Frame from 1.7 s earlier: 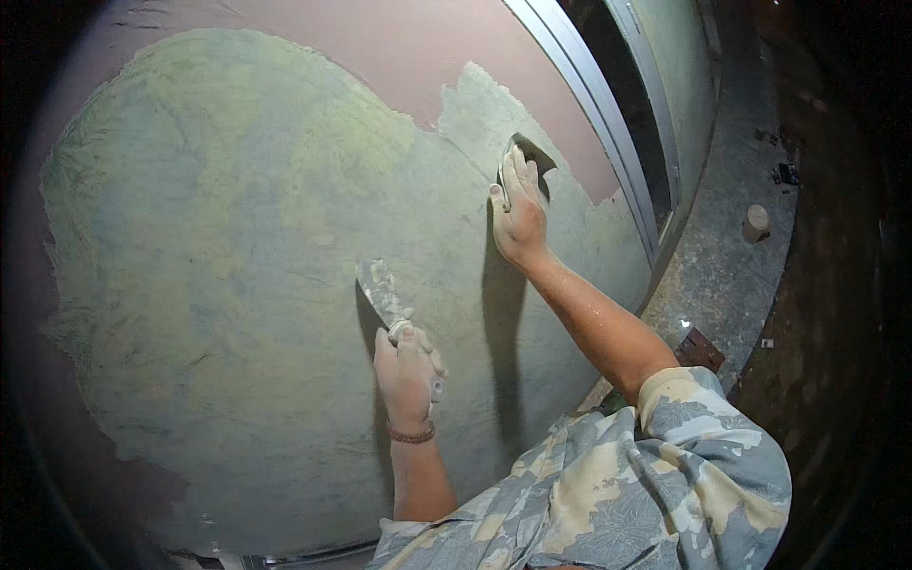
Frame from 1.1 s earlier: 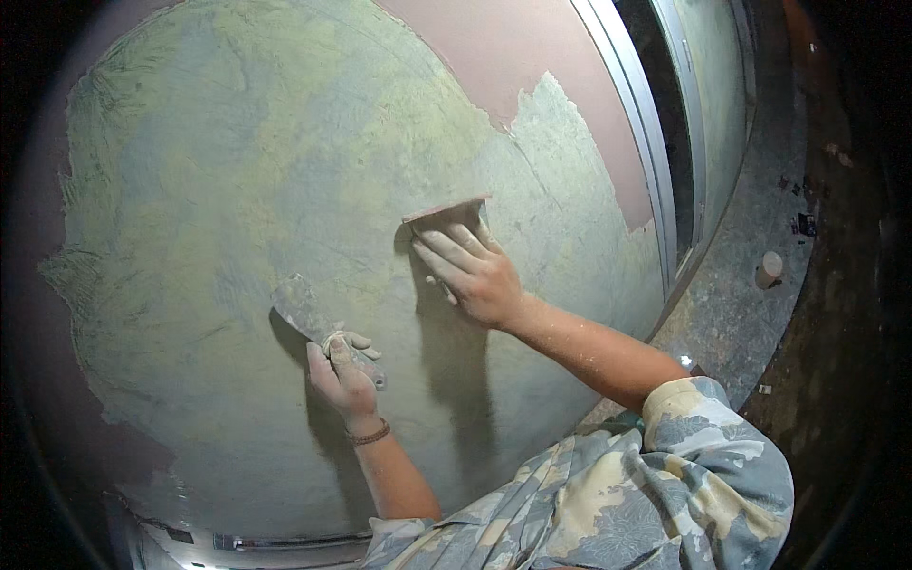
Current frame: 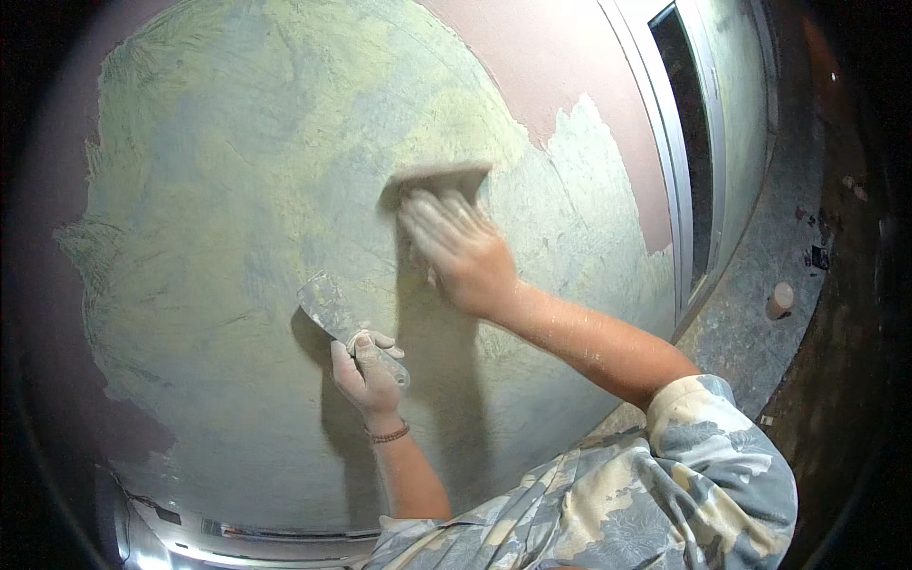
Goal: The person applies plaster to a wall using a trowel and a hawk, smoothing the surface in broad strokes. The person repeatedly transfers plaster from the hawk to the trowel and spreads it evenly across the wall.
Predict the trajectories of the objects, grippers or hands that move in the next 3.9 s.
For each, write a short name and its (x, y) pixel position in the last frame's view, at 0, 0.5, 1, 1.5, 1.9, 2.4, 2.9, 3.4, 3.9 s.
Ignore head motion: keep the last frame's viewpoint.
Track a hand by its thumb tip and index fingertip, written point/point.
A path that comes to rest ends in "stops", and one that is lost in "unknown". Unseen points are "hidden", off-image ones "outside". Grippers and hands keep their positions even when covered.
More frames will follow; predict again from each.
metal putty knife: (343, 326) (345, 326) (351, 323) (350, 320) (349, 320) (351, 320) (353, 319) (368, 327) (422, 390)
reddish-brown sandpaper sheet: (440, 190) (423, 194) (470, 72) (435, 30) (416, 9) (318, 86) (368, 170) (469, 260) (487, 273)
left hand: (355, 337)/(365, 331) (357, 336)/(372, 344) (360, 336)/(369, 332) (363, 334)/(372, 332) (361, 335)/(372, 332) (364, 335)/(376, 335) (366, 333)/(379, 332) (381, 346)/(393, 351) (428, 403)/(435, 404)
right hand: (435, 228)/(420, 188) (423, 240)/(403, 196) (416, 154)/(407, 107) (388, 113)/(375, 64) (376, 97)/(360, 53) (330, 134)/(292, 108) (386, 218)/(345, 197) (468, 300)/(447, 276) (475, 316)/(463, 298)

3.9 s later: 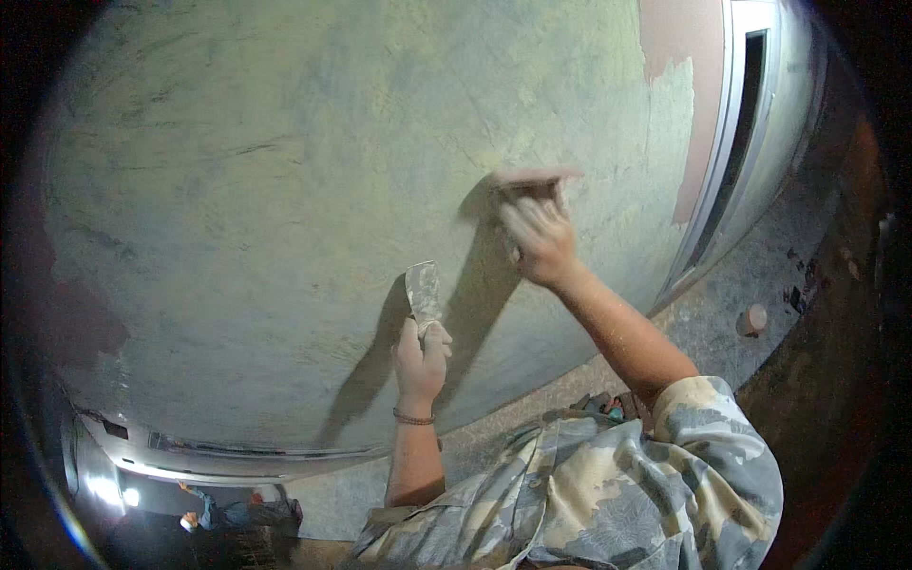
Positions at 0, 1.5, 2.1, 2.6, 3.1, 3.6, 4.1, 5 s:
metal putty knife: (425, 306) (408, 317) (402, 321) (394, 308) (429, 312) (415, 311) (408, 311) (415, 331)
reddish-brown sandpaper sheet: (536, 190) (595, 276) (618, 191) (606, 173) (601, 180) (515, 219) (476, 262) (466, 262)
left hand: (431, 323)/(435, 325) (414, 335)/(417, 335) (400, 332)/(406, 329) (397, 325)/(404, 324) (427, 319)/(430, 317) (418, 319)/(424, 316) (410, 319)/(420, 315) (415, 340)/(421, 339)
right hand: (509, 234)/(501, 210) (571, 299)/(583, 272) (588, 228)/(592, 198) (570, 195)/(579, 169) (552, 209)/(554, 189) (508, 245)/(499, 232) (493, 281)/(472, 279) (488, 282)/(458, 286)

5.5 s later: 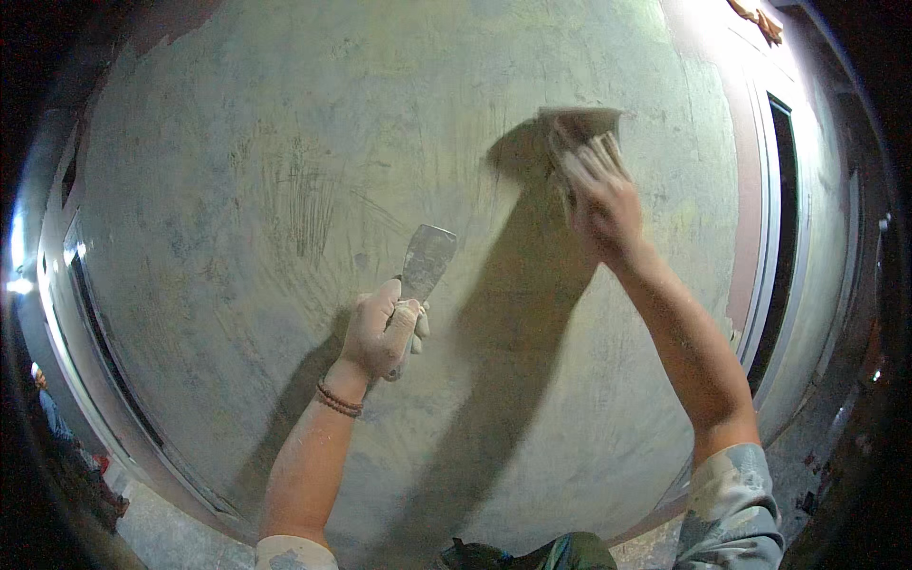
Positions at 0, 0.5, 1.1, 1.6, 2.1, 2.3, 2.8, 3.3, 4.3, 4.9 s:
metal putty knife: (416, 286) (412, 285) (414, 291) (405, 296) (399, 291) (397, 290) (392, 283) (368, 323) (371, 308) (372, 303)
reddish-brown sandpaper sheet: (581, 131) (565, 132) (493, 204) (496, 134) (550, 189) (495, 287) (504, 289) (564, 308) (654, 337) (623, 379)
left hand: (410, 302)/(410, 319) (407, 299)/(413, 312) (408, 302)/(415, 315) (398, 309)/(405, 321) (396, 304)/(400, 320) (393, 302)/(396, 321) (390, 298)/(394, 300) (377, 283)/(386, 282) (375, 320)/(382, 323) (375, 312)/(382, 314)
right hand: (555, 192)/(551, 155) (541, 209)/(533, 174) (504, 258)/(476, 225) (504, 213)/(477, 172) (530, 265)/(511, 225) (494, 339)/(474, 308) (516, 340)/(496, 314) (566, 329)/(558, 306) (620, 369)/(627, 357) (583, 407)/(596, 389)

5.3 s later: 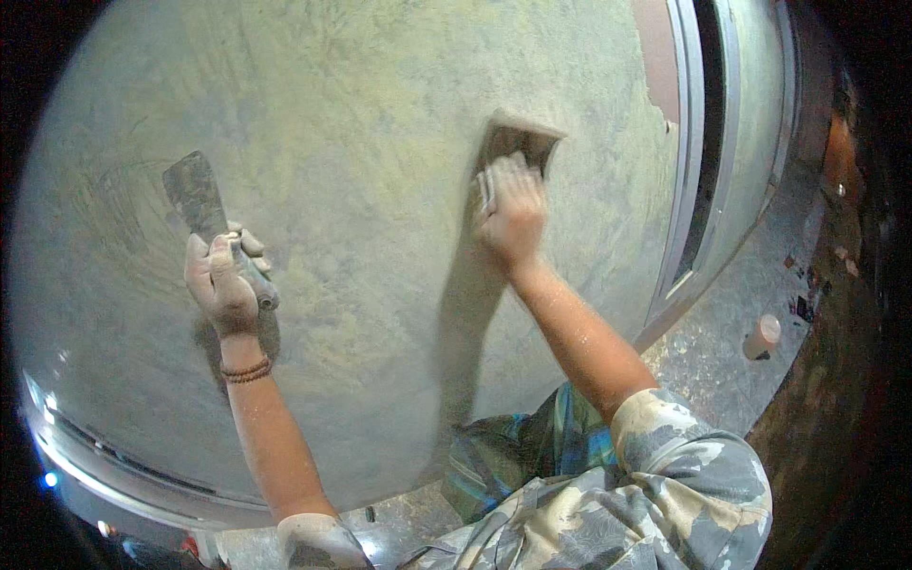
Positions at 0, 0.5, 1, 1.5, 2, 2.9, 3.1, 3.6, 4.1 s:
metal putty knife: (212, 228) (213, 228) (214, 225) (210, 224) (210, 226) (197, 242) (198, 239) (197, 234) (235, 219)
reddish-brown sandpaper sheet: (520, 147) (419, 208) (412, 236) (456, 287) (481, 268) (539, 257) (643, 196) (644, 201) (464, 115)
left hand: (217, 235)/(231, 239) (222, 237)/(235, 243) (221, 235)/(236, 241) (218, 233)/(234, 237) (217, 233)/(231, 236) (204, 246)/(215, 242) (204, 245)/(214, 242) (207, 242)/(213, 233) (241, 237)/(257, 249)
right hand: (476, 215)/(477, 191) (424, 241)/(409, 210) (418, 261)/(395, 230) (455, 312)/(451, 298) (477, 294)/(470, 274) (526, 273)/(533, 247) (599, 218)/(616, 202) (607, 213)/(625, 198) (456, 203)/(440, 173)

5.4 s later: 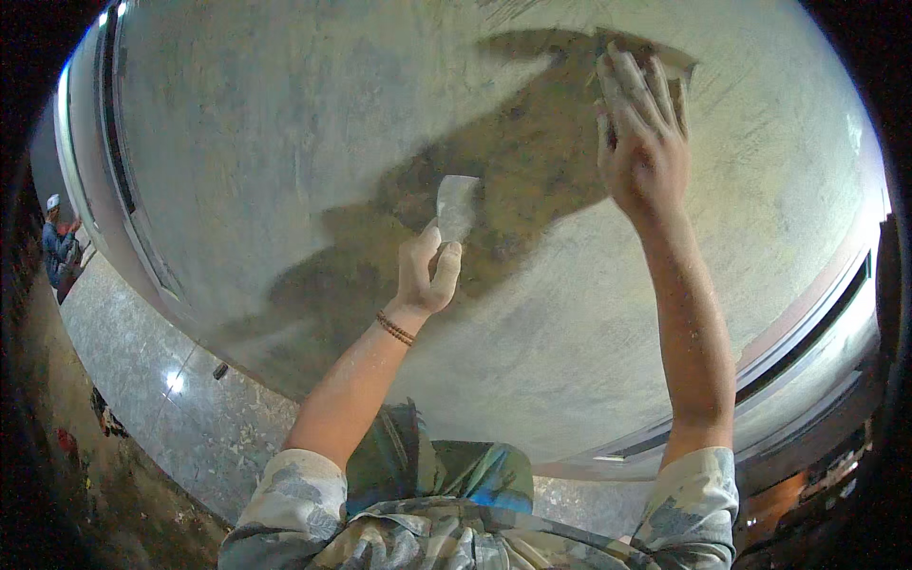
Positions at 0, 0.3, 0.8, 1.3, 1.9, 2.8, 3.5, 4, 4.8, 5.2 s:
metal putty knife: (452, 227) (461, 225) (470, 242) (472, 243) (472, 244) (475, 242) (465, 245) (463, 239) (439, 257) (437, 220)
reddish-brown sandpaper sheet: (646, 71) (535, 136) (564, 28) outside (489, 54) (495, 14) (540, 13) outside (569, 112) (596, 99)
left hand: (453, 246)/(455, 242) (457, 252)/(447, 260) (463, 264)/(462, 254) (461, 269)/(466, 257) (462, 270)/(461, 260) (466, 268)/(465, 256) (457, 271)/(456, 261) (457, 267)/(455, 259) (438, 272)/(443, 266) (447, 216)/(459, 226)
right hand: (589, 142)/(584, 96) (541, 192)/(505, 137) (563, 119)/(529, 72) (586, 44)/(577, 25) (516, 131)/(484, 96) (508, 89)/(486, 64) (554, 105)/(536, 75) (600, 79)/(576, 31) (569, 191)/(548, 136) (622, 152)/(582, 109)

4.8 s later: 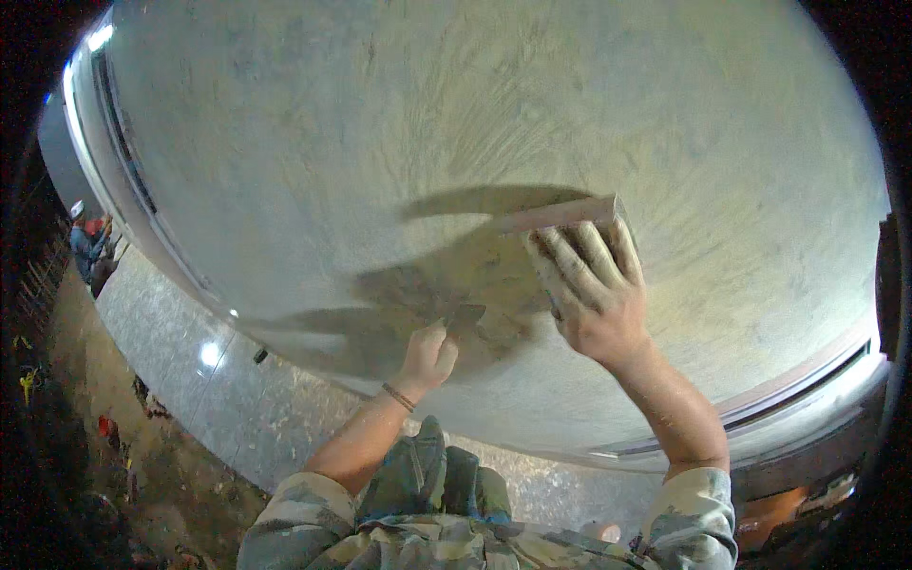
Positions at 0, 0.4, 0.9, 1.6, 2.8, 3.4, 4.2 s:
metal putty knife: (453, 322) (446, 321) (442, 371) (453, 380) (506, 406) (681, 347) hidden
reddish-brown sandpaper sheet: (567, 224) (588, 232) (532, 347) (529, 386) (560, 372) (462, 315) (495, 318)
left hand: (452, 336)/(456, 328) (453, 321)/(464, 323) (436, 362)/(449, 365) (464, 375)/(469, 375) (533, 396)/(523, 402) (443, 324)/(428, 328) (502, 309)/(476, 297)
right hand: (556, 300)/(542, 256) (597, 296)/(570, 249) (526, 392)/(509, 358) (572, 361)/(548, 357) (523, 458)/(511, 429) (675, 377)/(673, 369) unknown

